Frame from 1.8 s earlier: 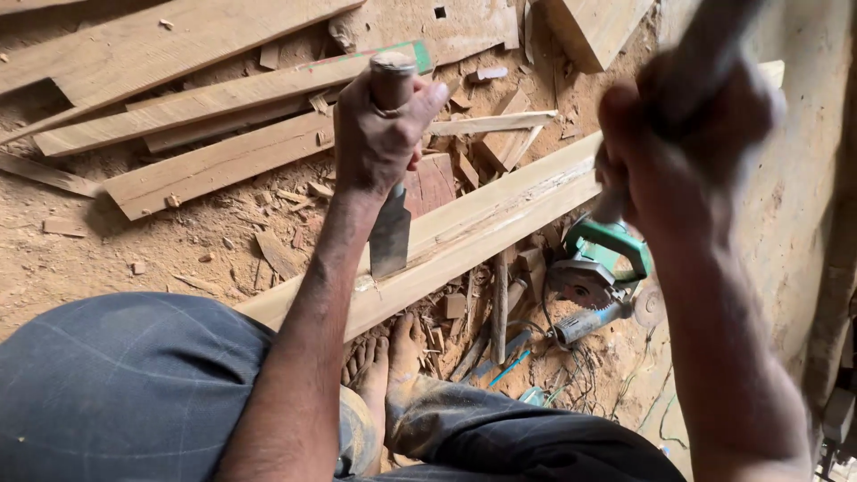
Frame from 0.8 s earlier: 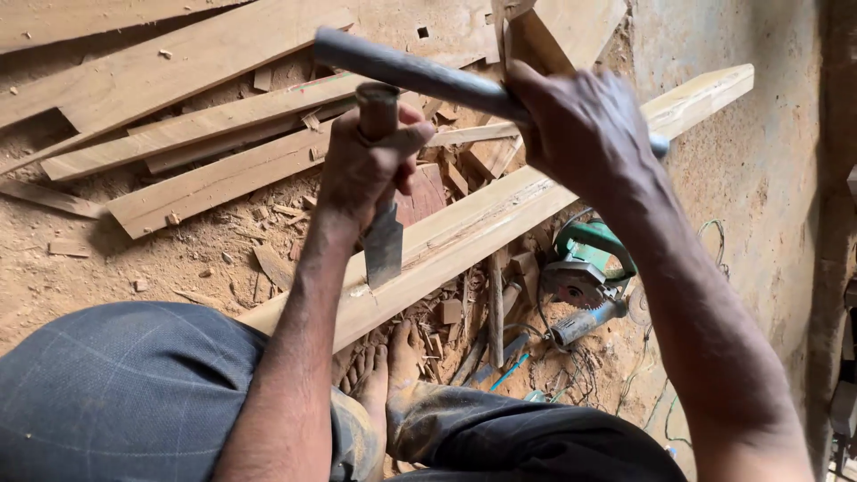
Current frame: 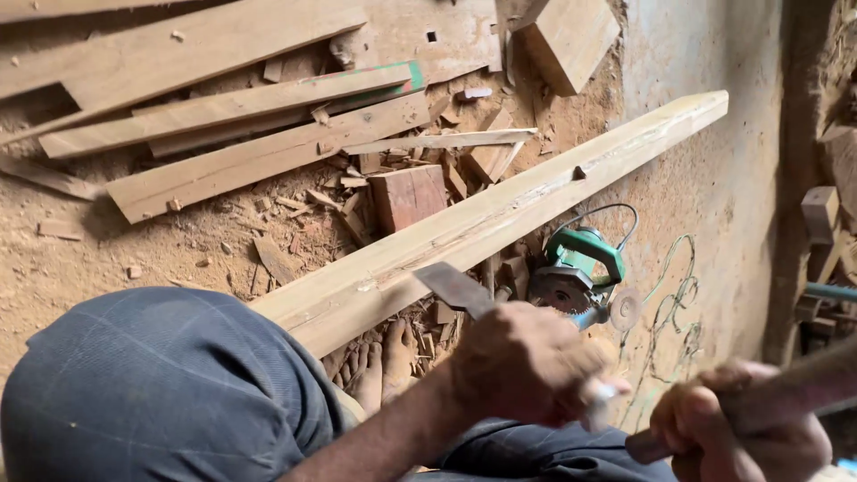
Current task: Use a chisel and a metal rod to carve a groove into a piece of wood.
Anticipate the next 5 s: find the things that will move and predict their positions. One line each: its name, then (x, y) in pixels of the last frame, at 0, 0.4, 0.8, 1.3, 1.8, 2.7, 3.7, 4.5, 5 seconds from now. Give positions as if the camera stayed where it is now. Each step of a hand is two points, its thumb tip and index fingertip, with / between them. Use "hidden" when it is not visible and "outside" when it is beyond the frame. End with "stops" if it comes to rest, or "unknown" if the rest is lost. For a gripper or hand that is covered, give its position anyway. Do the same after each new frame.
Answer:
wide chisel with wooden handle: (509, 328) (485, 296) (484, 298) (491, 306) (489, 305) (493, 306) (528, 280) (541, 298) (545, 275)
thick metal rod: (763, 402) (744, 406) (778, 394) (767, 426) (601, 361) (707, 365) (797, 357) (581, 304) (845, 299)
left hand: (623, 394)/(589, 367) (587, 305)/(562, 306) (574, 304)/(556, 299) (580, 324)/(561, 313) (578, 339)/(565, 328) (589, 322)/(575, 300) (591, 325)/(577, 290) (574, 347)/(576, 312) (586, 327)/(582, 295)
right hand: (695, 396)/(697, 418) (731, 377)/(727, 424) (652, 365)/(665, 367) (616, 374)/(624, 354) (616, 377)/(620, 358) (642, 366)/(651, 349) (665, 408)/(675, 392) (634, 346)/(653, 335) (675, 334)/(692, 362)

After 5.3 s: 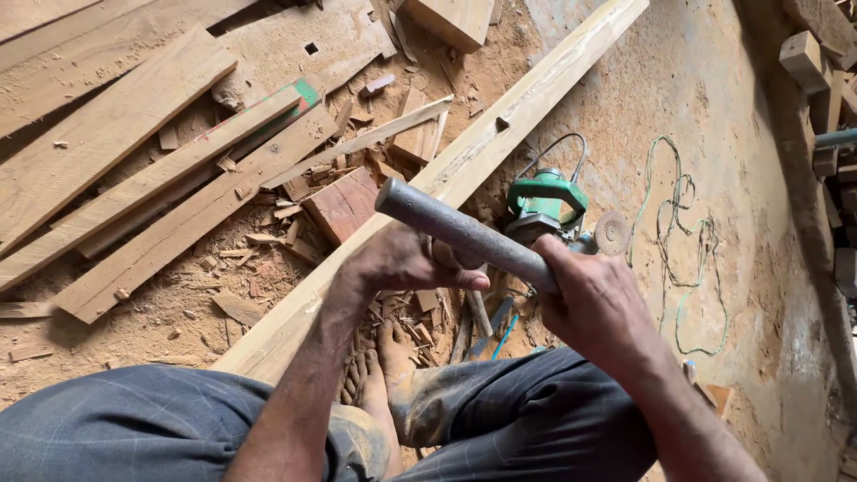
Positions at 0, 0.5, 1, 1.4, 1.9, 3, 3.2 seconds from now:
wide chisel with wooden handle: (442, 253) (423, 222) (314, 183) (308, 180) (310, 178) (311, 154) (310, 143)
thick metal rod: (482, 244) (481, 216) (537, 105) (437, 36) (374, 17) (464, 42) (475, 41)
left hand: (481, 287)/(471, 257) (471, 257)/(461, 242) (333, 111)/(331, 117) (324, 107)/(322, 119) (328, 108)/(326, 118) (335, 85)/(330, 90) (336, 75)/(328, 83)
right hand: (556, 273)/(560, 264) (525, 263)/(537, 254) (495, 214)/(516, 197) (377, 18)/(419, 28) (353, 10)/(365, 14) (440, 78)/(481, 70) (436, 72)/(458, 45)

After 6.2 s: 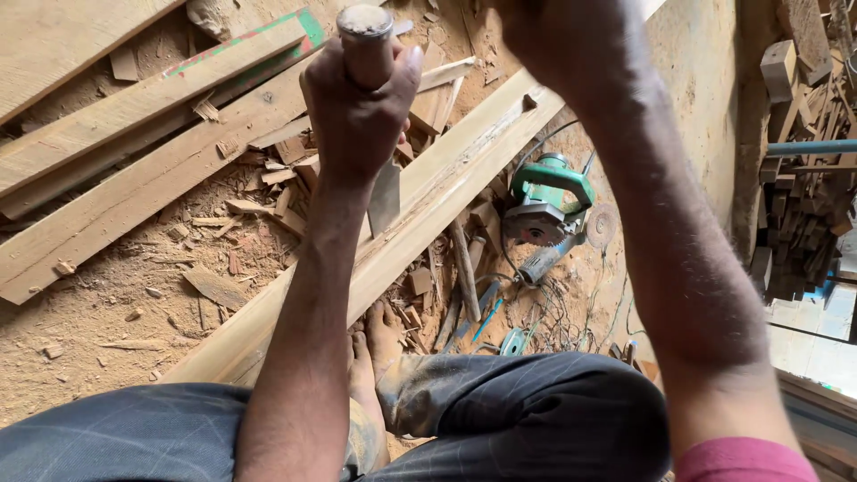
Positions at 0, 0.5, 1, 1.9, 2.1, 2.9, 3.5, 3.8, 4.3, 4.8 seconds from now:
wide chisel with wooden handle: (375, 127) (382, 116) (381, 131) (521, 199) (522, 215) (534, 224) (503, 196) (478, 180) (446, 259) (434, 284)
thick metal rod: hidden hidden (540, 8) (816, 191) (576, 213) (727, 203) (589, 207) (594, 199) (605, 188) (585, 203)
left hand: (409, 47)/(403, 63) (438, 42)/(417, 42) (425, 55)/(407, 63) (582, 230)/(572, 200) (562, 254)/(562, 202) (588, 267)/(562, 236) (548, 221)/(529, 201) (532, 215)/(511, 198) (492, 282)/(473, 270) (481, 292)/(462, 280)

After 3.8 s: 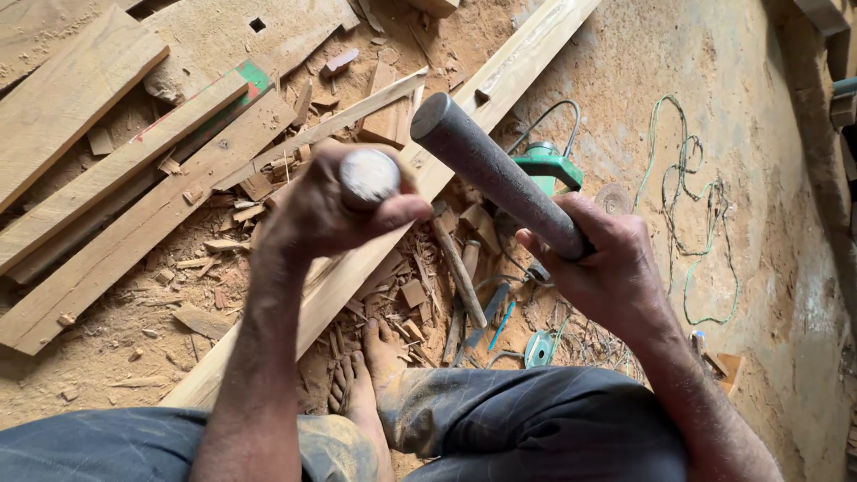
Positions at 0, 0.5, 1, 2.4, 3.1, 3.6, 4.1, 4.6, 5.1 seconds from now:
wide chisel with wooden handle: (364, 187) (345, 266) (326, 291) (280, 306) (313, 331) (322, 338) (306, 324) (318, 326) (303, 353)
thick metal rod: (506, 181) (502, 168) (495, 187) (612, 191) (531, 175) (456, 231) (350, 316) (334, 321) (312, 326)
left hand: (424, 210)/(408, 198) (395, 281)/(381, 273) (375, 291)/(360, 284) (351, 301)/(352, 270) (366, 325)/(346, 321) (374, 338)/(360, 327) (346, 326)/(333, 328) (349, 337)/(350, 316) (344, 339)/(335, 334)
right hand: (523, 238)/(543, 217) (509, 233)/(525, 202) (507, 250)/(527, 225) (556, 274)/(566, 261) (477, 296)/(494, 263) (453, 312)/(479, 291) (433, 315)/(425, 297) (410, 307)/(401, 293) (422, 329)/(402, 311)

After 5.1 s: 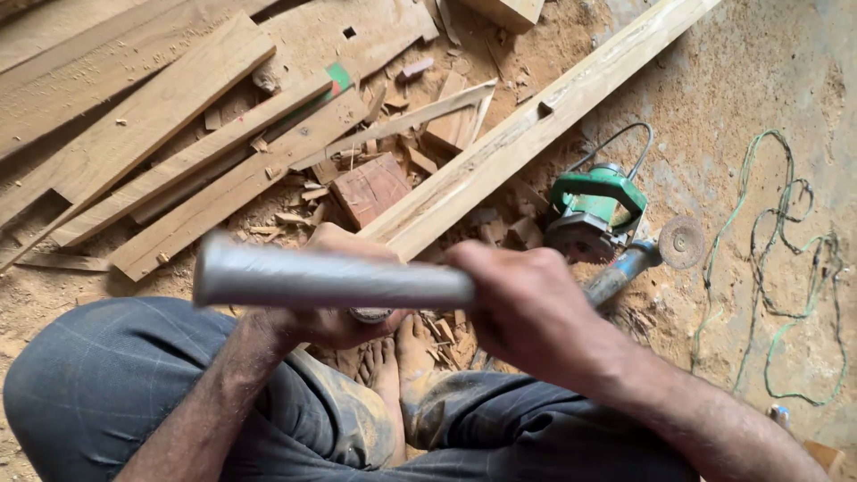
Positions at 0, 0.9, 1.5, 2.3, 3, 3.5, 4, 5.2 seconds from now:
wide chisel with wooden handle: (371, 305) (381, 302) (387, 290) (387, 290) (355, 312) (338, 305) (319, 268) (374, 296)
thick metal rod: (382, 283) (399, 266) (517, 189) (400, 251) (374, 291) (334, 341) (365, 294) (406, 266)
left hand: (405, 301)/(399, 295) (417, 311)/(427, 288) (426, 303)/(414, 293) (422, 302)/(421, 292) (392, 320)/(373, 278) (365, 336)/(363, 323) (381, 284)/(357, 282) (402, 304)/(415, 283)
right hand: (474, 305)/(459, 283) (483, 295)/(463, 258) (494, 258)/(509, 241) (479, 287)/(475, 271) (451, 287)/(442, 265) (442, 321)/(440, 289) (461, 300)/(451, 282) (482, 292)/(477, 269)

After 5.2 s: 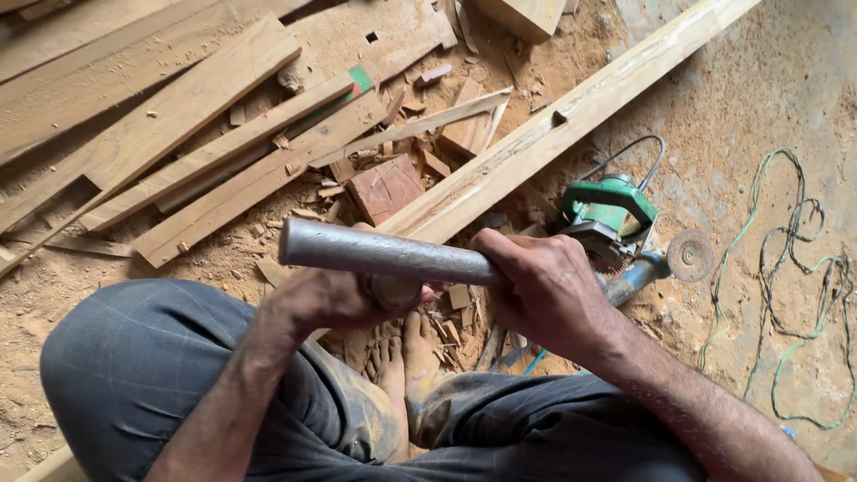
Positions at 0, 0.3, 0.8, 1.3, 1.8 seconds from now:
wide chisel with wooden handle: (390, 289) (338, 251) (339, 245) (342, 232) (310, 66)
thick metal rod: (422, 260) (429, 242) (448, 223) (472, 192) (747, 215)
left hand: (417, 297)/(430, 278) (385, 256)/(379, 225) (393, 248)/(382, 243) (396, 241)/(393, 218) (347, 74)/(313, 8)
right hand: (496, 287)/(492, 264) (506, 274)/(492, 255) (499, 264)/(501, 253) (496, 247)/(521, 243) (670, 293)/(667, 269)

